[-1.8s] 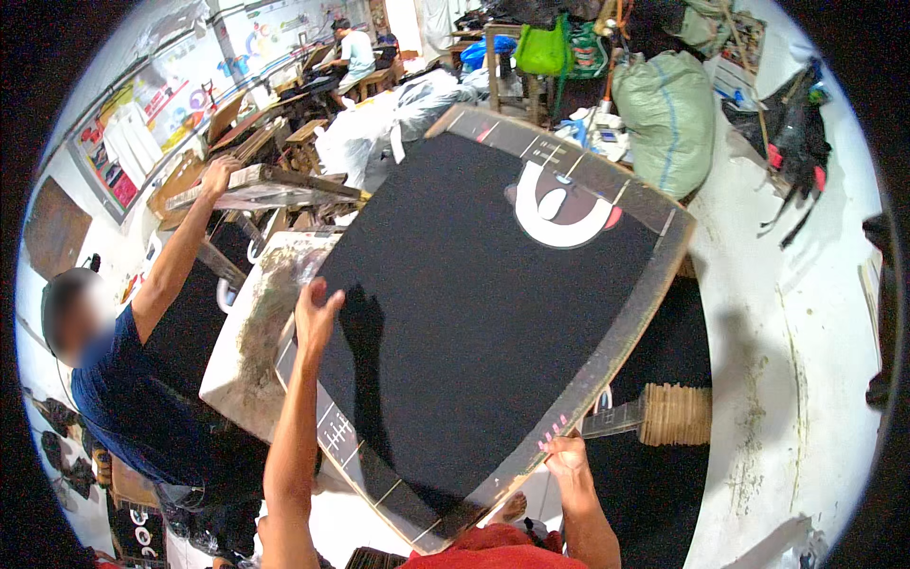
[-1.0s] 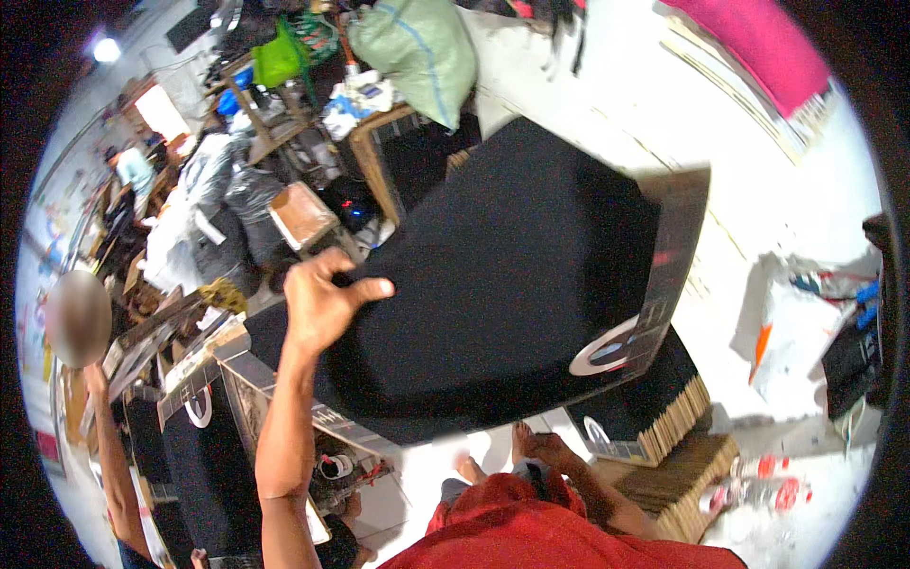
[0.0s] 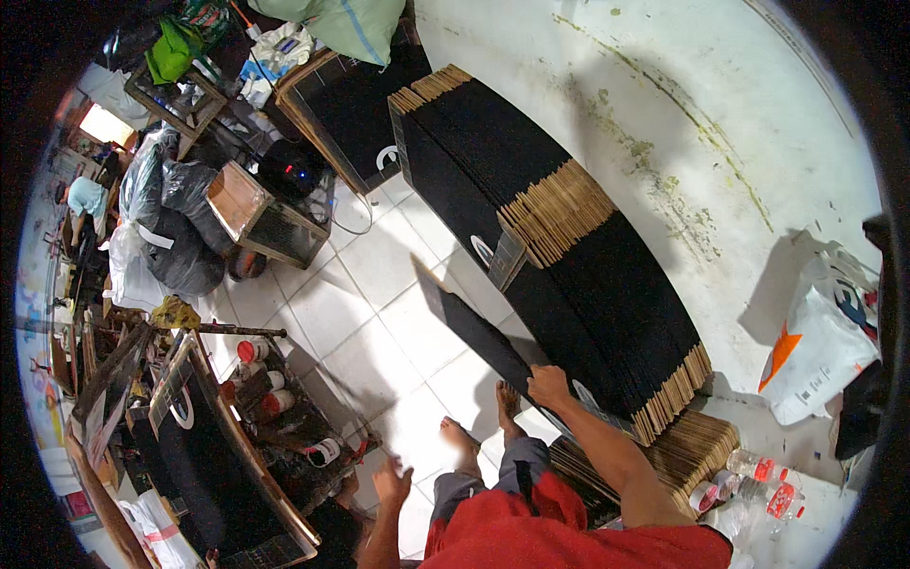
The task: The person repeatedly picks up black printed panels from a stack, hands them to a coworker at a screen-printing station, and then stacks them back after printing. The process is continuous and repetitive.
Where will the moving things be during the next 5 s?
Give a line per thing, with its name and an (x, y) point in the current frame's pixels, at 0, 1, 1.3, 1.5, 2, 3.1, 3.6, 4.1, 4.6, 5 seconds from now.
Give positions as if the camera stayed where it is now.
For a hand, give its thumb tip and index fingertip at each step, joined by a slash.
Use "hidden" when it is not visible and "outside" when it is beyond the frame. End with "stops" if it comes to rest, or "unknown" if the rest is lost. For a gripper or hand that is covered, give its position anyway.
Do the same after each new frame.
black printed panel on board: (505, 353) (545, 313) (544, 313) (543, 315) (563, 336) (557, 323) (558, 319) (559, 318) (534, 311) (534, 311)
left hand: (412, 470)/(398, 460) (426, 492)/(415, 490) (427, 493)/(414, 492) (426, 489)/(415, 487) (419, 472)/(408, 466) (393, 477)/(388, 477) (422, 460)/(412, 460) (433, 473)/(422, 472) (450, 478)/(448, 482) (439, 498)/(443, 502)
right hand: (530, 381)/(536, 377) (581, 358)/(586, 356) (583, 361)/(588, 358) (583, 360)/(588, 356) (561, 402)/(570, 391) (596, 379)/(597, 379) (609, 370)/(610, 371) (605, 368)/(611, 369) (587, 345)/(593, 342) (531, 336)/(536, 333)

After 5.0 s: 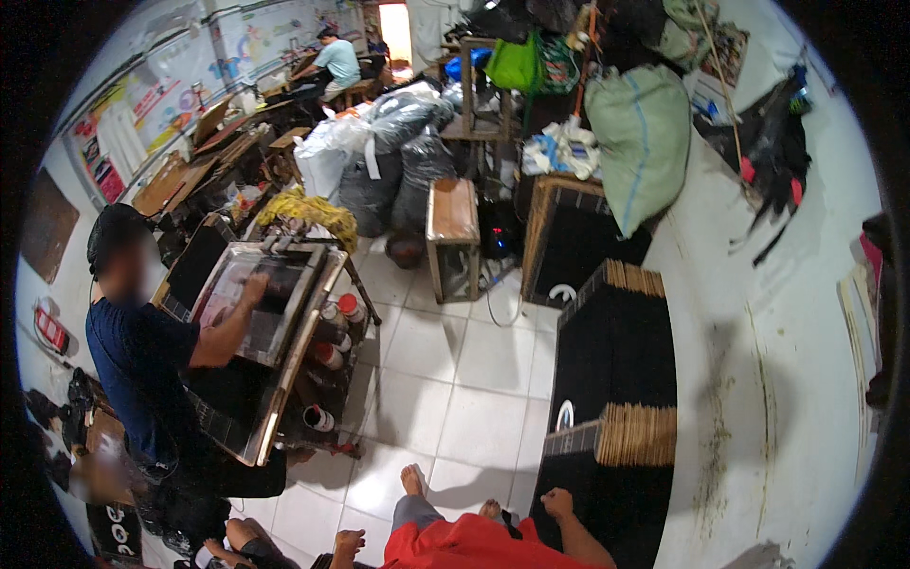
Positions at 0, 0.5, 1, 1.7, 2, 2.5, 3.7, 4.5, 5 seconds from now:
black printed panel on board: (235, 391) (235, 391) (235, 391) (235, 391) (244, 355) (257, 340) (542, 269) (481, 345) (558, 373)
left hand: (363, 532)/(362, 537) (261, 470)/(265, 472) (252, 466)/(256, 457) (256, 468)/(261, 471) (242, 462)/(243, 465) (230, 455)/(223, 461) (427, 159)/(409, 162) (489, 337)/(493, 314) (413, 470)/(405, 468)
right hand: (543, 498)/(547, 499) (502, 480)/(503, 483) (486, 470)/(488, 472) (468, 453)/(471, 456) (334, 391)/(346, 389) (309, 359)/(308, 353) (514, 490)/(516, 474) (520, 379)/(531, 379) (572, 385)/(579, 385)

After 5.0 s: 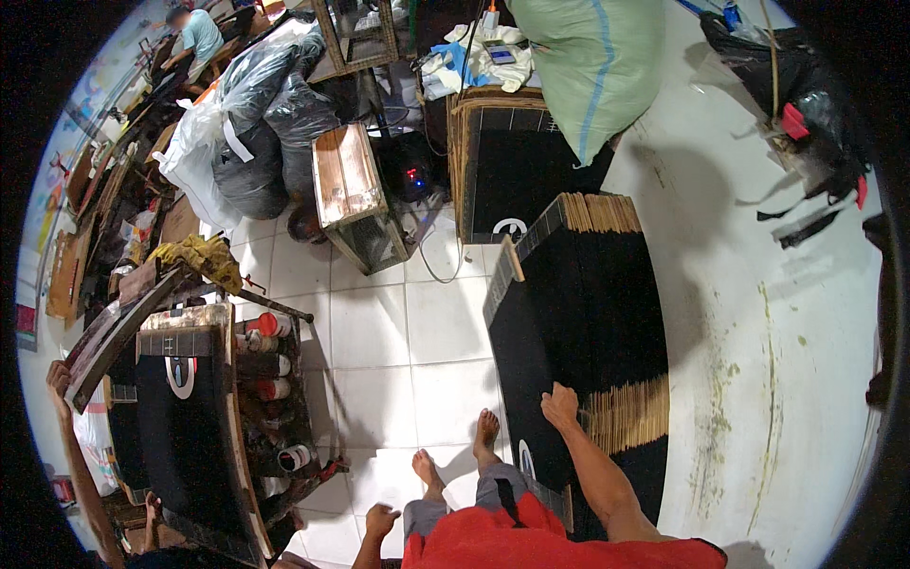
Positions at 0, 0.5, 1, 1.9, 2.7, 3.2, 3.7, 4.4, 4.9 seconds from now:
black printed panel on board: (526, 377) (544, 339) (546, 322) stops
left hand: (400, 514)/(392, 511) (416, 497)/(412, 499) (408, 521)/(406, 524) (399, 475)/(397, 475) (389, 525)/(388, 527) (419, 536)/(418, 538) (414, 547)/(414, 551) (337, 540)/(339, 542) (302, 545)/(303, 548)
right hand: (545, 394)/(554, 389) (562, 339)/(569, 338) (563, 325)/(570, 324) (518, 448)/(528, 438) (531, 499)/(534, 497) (555, 505)/(555, 508) (549, 498)/(549, 499) (500, 511)/(501, 509) (473, 495)/(475, 491)

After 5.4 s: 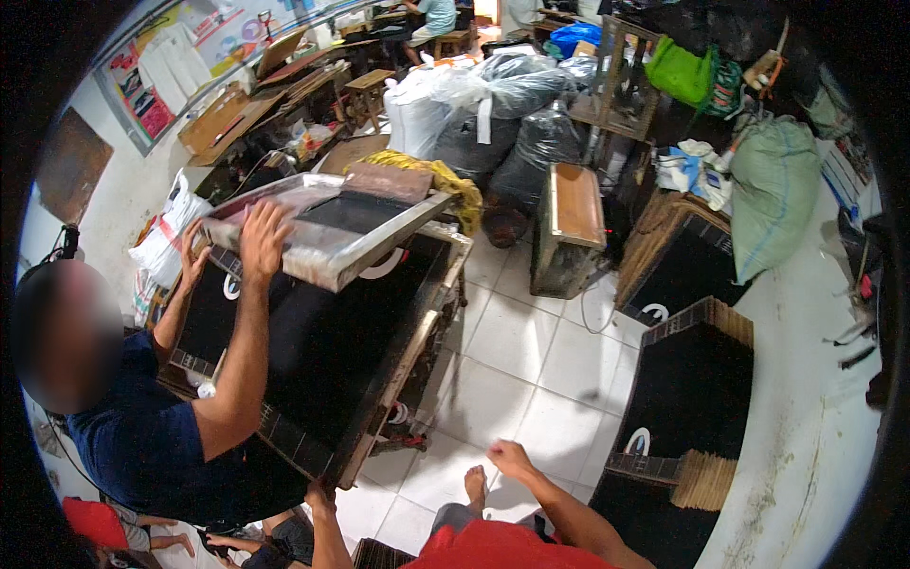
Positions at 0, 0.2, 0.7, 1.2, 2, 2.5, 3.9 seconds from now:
black printed panel on board: (334, 363) (322, 343) (379, 363) (572, 385) (678, 438) (593, 492) (611, 523)
left hand: (316, 474)/(317, 477) (302, 482)/(302, 488) (288, 495)/(288, 499) (480, 377)/(465, 354) (767, 447)/(763, 428) (623, 568)/(631, 565) (459, 553)/(454, 540)
right hand: (489, 454)/(494, 453) (403, 368)/(401, 369) (458, 405)/(457, 389) (639, 535)/(651, 516) outside outside (610, 559)/(615, 560)

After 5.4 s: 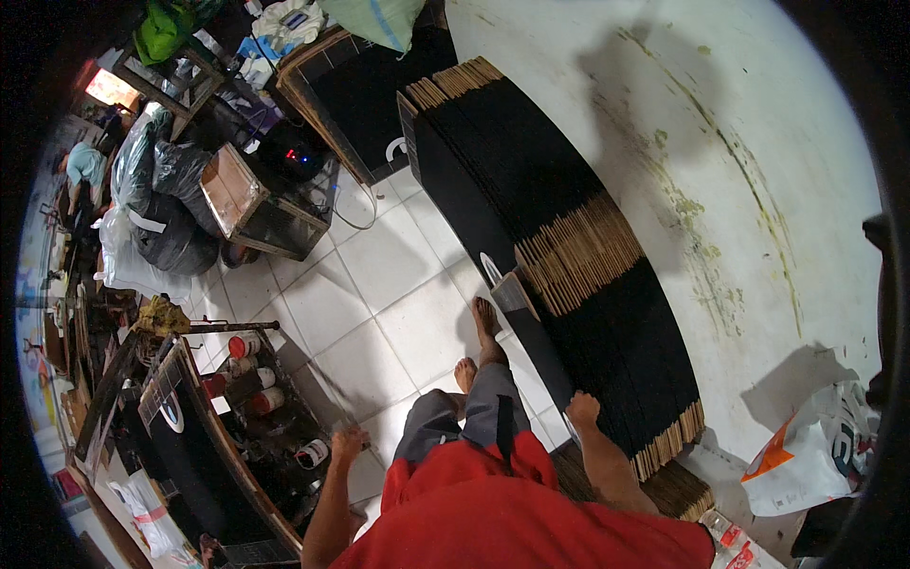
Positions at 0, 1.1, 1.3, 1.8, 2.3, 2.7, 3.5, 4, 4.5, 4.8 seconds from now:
black printed panel on board: (206, 469) (206, 469) (206, 469) (206, 469) (206, 469) (206, 469) (206, 469) (206, 469) (224, 484) (214, 479)
left hand: (365, 433)/(363, 433) (367, 436)/(362, 437) (359, 420)/(356, 418) (387, 454)/(383, 455) (418, 516)/(419, 519) (380, 528)/(384, 530) (312, 549)/(314, 546) (313, 546)/(315, 543) (302, 564)/(305, 567) outside
right hand: (574, 403)/(577, 400) (578, 401)/(581, 400) (578, 400)/(584, 396) (560, 413)/(569, 402) (564, 448)/(571, 441) (530, 407)/(533, 398) (459, 418)/(462, 414) (461, 409)/(465, 408) (267, 481)/(277, 468) (223, 477)/(221, 473)

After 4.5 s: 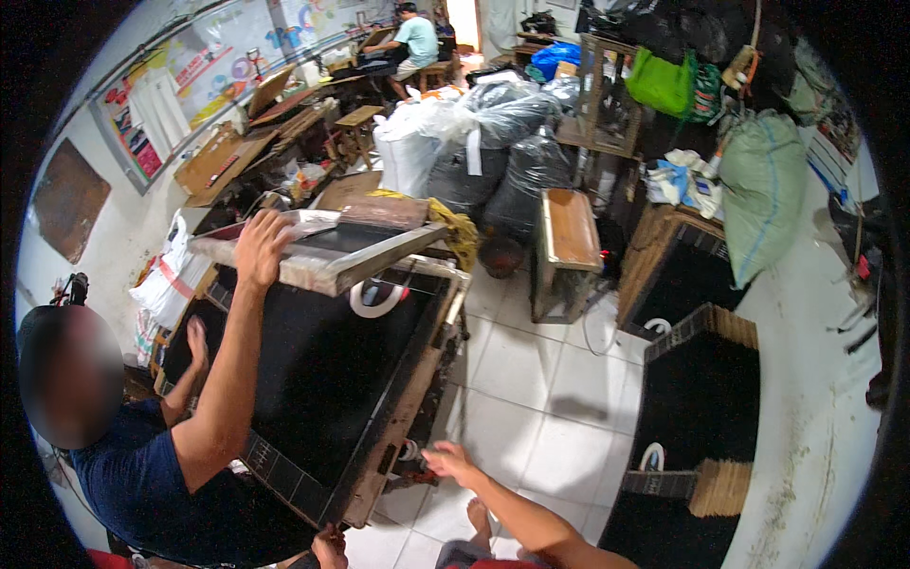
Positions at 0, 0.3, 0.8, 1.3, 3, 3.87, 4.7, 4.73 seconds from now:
black printed panel on board: (334, 391) (328, 377) (459, 453) (667, 414) (672, 430) (689, 390) (698, 385) (699, 385)
left hand: (330, 526)/(331, 530) (327, 530)/(333, 537) (303, 486)/(296, 485) (582, 260)/(520, 201) (446, 523)/(444, 526) (521, 514)/(515, 518) (533, 510)/(525, 514) (534, 508)/(526, 512)
right hand: (427, 454)/(432, 449) (386, 405)/(383, 398) (547, 499)/(555, 483) (688, 558)/(697, 543) (683, 444)/(686, 440) (693, 402)/(697, 403) (701, 400)/(707, 399) (702, 400)/(709, 398)

